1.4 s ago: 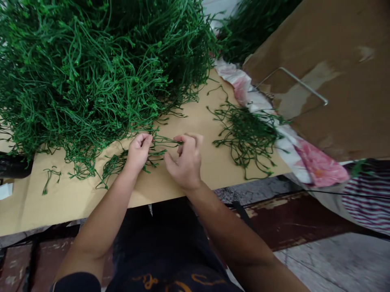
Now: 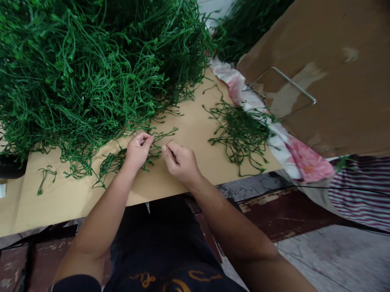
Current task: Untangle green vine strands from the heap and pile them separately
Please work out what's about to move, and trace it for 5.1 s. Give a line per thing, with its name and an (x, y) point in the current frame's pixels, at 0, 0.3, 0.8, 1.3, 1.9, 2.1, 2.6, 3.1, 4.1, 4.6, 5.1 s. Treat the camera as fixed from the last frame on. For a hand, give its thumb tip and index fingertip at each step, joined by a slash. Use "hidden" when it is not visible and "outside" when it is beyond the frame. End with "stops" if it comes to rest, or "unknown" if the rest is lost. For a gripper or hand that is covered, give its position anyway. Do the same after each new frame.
green vine strand: (160, 149) (178, 153) hidden hidden hidden hidden hidden hidden hidden hidden hidden
green vine strand: hidden hidden hidden hidden hidden hidden (157, 141) (243, 123) hidden hidden hidden
left hand: (154, 138)/(152, 143) (143, 133)/(142, 137) (153, 134)/(148, 139) (153, 135)/(149, 141) (150, 131)/(147, 142) (149, 133)/(147, 142) (152, 137)/(151, 145) (143, 132)/(144, 139) (144, 132)/(145, 138) (154, 132)/(149, 142) (161, 143)/(158, 140)
right hand: (163, 149)/(168, 159) (186, 152)/(201, 172) (168, 142)/(166, 139) (152, 149)/(163, 159) (221, 119)/(233, 111) (162, 141)/(166, 142) (158, 146)/(162, 155) (240, 117)/(240, 121) (215, 147)/(211, 164) (152, 146)/(147, 135) (158, 133)/(165, 140)

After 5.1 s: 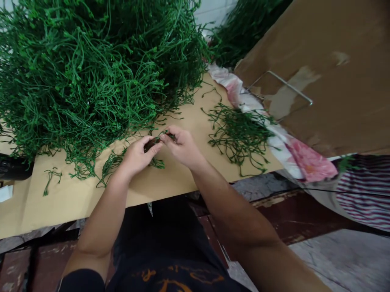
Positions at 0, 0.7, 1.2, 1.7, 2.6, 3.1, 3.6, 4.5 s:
tangled green vine bunch: (150, 155) (146, 158) (147, 159) (135, 160) (147, 158) (152, 152) (161, 155) (159, 152)
branched green vine strand: (161, 136) (167, 141) (175, 134) (265, 98) hidden hidden hidden hidden
left hand: (162, 144)/(159, 142) (156, 146)/(155, 149) (161, 142)/(158, 150) (147, 136)/(144, 146) (158, 140)/(154, 148) (156, 142)/(155, 144) (160, 150)/(157, 158) (167, 151)/(155, 159)
right hand: (159, 135)/(166, 141) (169, 125)/(169, 135) (181, 110)/(181, 123) (218, 97)/(216, 101) (157, 140)/(160, 149) (157, 144)/(163, 150) (167, 144)/(181, 147) (170, 129)/(188, 134)

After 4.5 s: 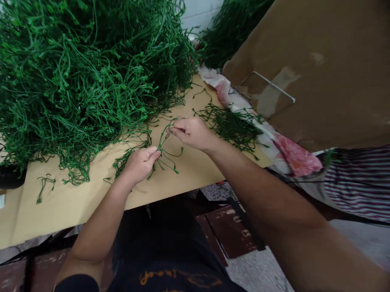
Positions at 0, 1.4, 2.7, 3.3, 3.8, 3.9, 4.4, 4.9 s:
tangled green vine bunch: (152, 154) (144, 155) (144, 156) (146, 155) (149, 156) (150, 156) (144, 158) (144, 157)
left hand: (159, 153)/(149, 162) (149, 153)/(144, 160) (152, 151)/(152, 161) (153, 154)/(150, 159) (149, 152)/(150, 158) (152, 155)/(152, 158) (147, 152)/(148, 155) (146, 156)/(147, 145)
right hand: (162, 132)/(179, 135) (153, 147)/(155, 154) (239, 110)/(243, 107) (151, 151)/(163, 159) (164, 140)/(169, 149) (163, 139)/(168, 147) (165, 140)/(164, 144) (156, 161)/(161, 150)

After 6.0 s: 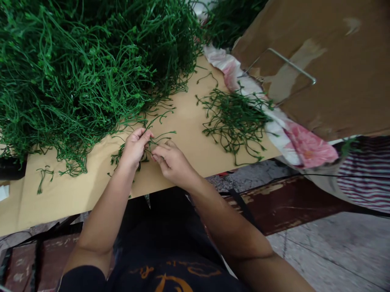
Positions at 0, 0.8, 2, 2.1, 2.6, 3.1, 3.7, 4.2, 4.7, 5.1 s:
tangled green vine bunch: (143, 149) (141, 147) (140, 149) (141, 148) (140, 152) (136, 159) (144, 154) (136, 150) (130, 149) (129, 150)
left hand: (151, 131)/(151, 137) (146, 125)/(146, 131) (153, 126)/(155, 133) (152, 127)/(152, 134) (146, 131)/(147, 136) (148, 129)/(150, 136) (150, 148)/(146, 131) (133, 143)/(140, 143) (121, 135)/(123, 142) (120, 137)/(122, 141)
right hand: (157, 155)/(155, 162) (161, 139)/(169, 125) (170, 134)/(171, 118) (152, 137)/(151, 133) (151, 154)/(154, 166) (234, 99)/(247, 81) (145, 130)/(149, 137) (140, 146)/(147, 133) (146, 146)/(147, 149) (132, 159)/(139, 160)

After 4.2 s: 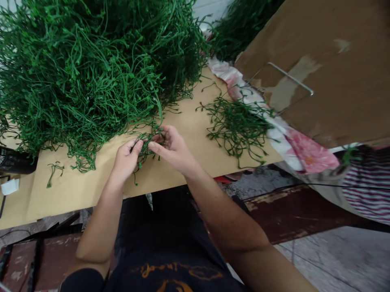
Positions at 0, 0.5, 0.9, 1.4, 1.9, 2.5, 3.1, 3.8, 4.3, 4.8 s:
tangled green vine bunch: (146, 148) (140, 146) (139, 148) (146, 145) (145, 149) (148, 140) (154, 145) (149, 145) (136, 144) (140, 147)
green vine strand: hidden hidden hidden hidden hidden hidden hidden (163, 141) (181, 159) hidden
left hand: (143, 141)/(148, 142) (131, 134)/(133, 140) (132, 135)/(131, 140) (144, 140)/(142, 145) (147, 144)/(146, 139) (160, 142)/(148, 137) (161, 137)/(157, 139) (150, 133)/(147, 143) (129, 134)/(129, 137) (137, 136)/(142, 140)
right hand: (150, 143)/(156, 132) (156, 143)/(156, 147) (142, 156)/(147, 158) (162, 136)/(163, 145) (155, 148)/(158, 147) (161, 139)/(159, 138) (163, 145)/(163, 146) (162, 142)/(166, 148) (197, 127)/(193, 142) (251, 102)/(253, 84)

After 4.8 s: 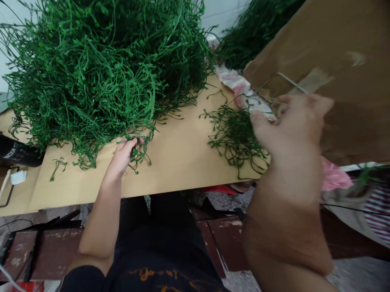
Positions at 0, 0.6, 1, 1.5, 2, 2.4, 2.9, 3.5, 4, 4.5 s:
tangled green vine bunch: (139, 149) (140, 149) (131, 148) (139, 149) (141, 149) (143, 149) (138, 148) (141, 151) (140, 148) (154, 147)
green vine strand: hidden (154, 147) (208, 149) hidden hidden hidden hidden hidden hidden hidden
green vine strand: hidden hidden hidden hidden hidden (147, 152) (257, 131) hidden hidden hidden
left hand: (136, 138)/(141, 143) (144, 145)/(142, 143) (121, 139)/(122, 142) (137, 144)/(138, 138) (142, 145)/(140, 143) (129, 142)/(129, 137) (133, 140)/(137, 136) (141, 143)/(144, 139) (136, 143)/(139, 144) (150, 146)/(155, 139)
right hand: (251, 112)/(253, 95) (148, 138)/(155, 146) (191, 116)/(211, 134) (196, 129)/(197, 127) (147, 144)/(155, 153) (148, 152)/(155, 164) (231, 114)/(221, 118) (142, 140)/(142, 143) (154, 136)/(148, 148) (174, 146)/(164, 158)

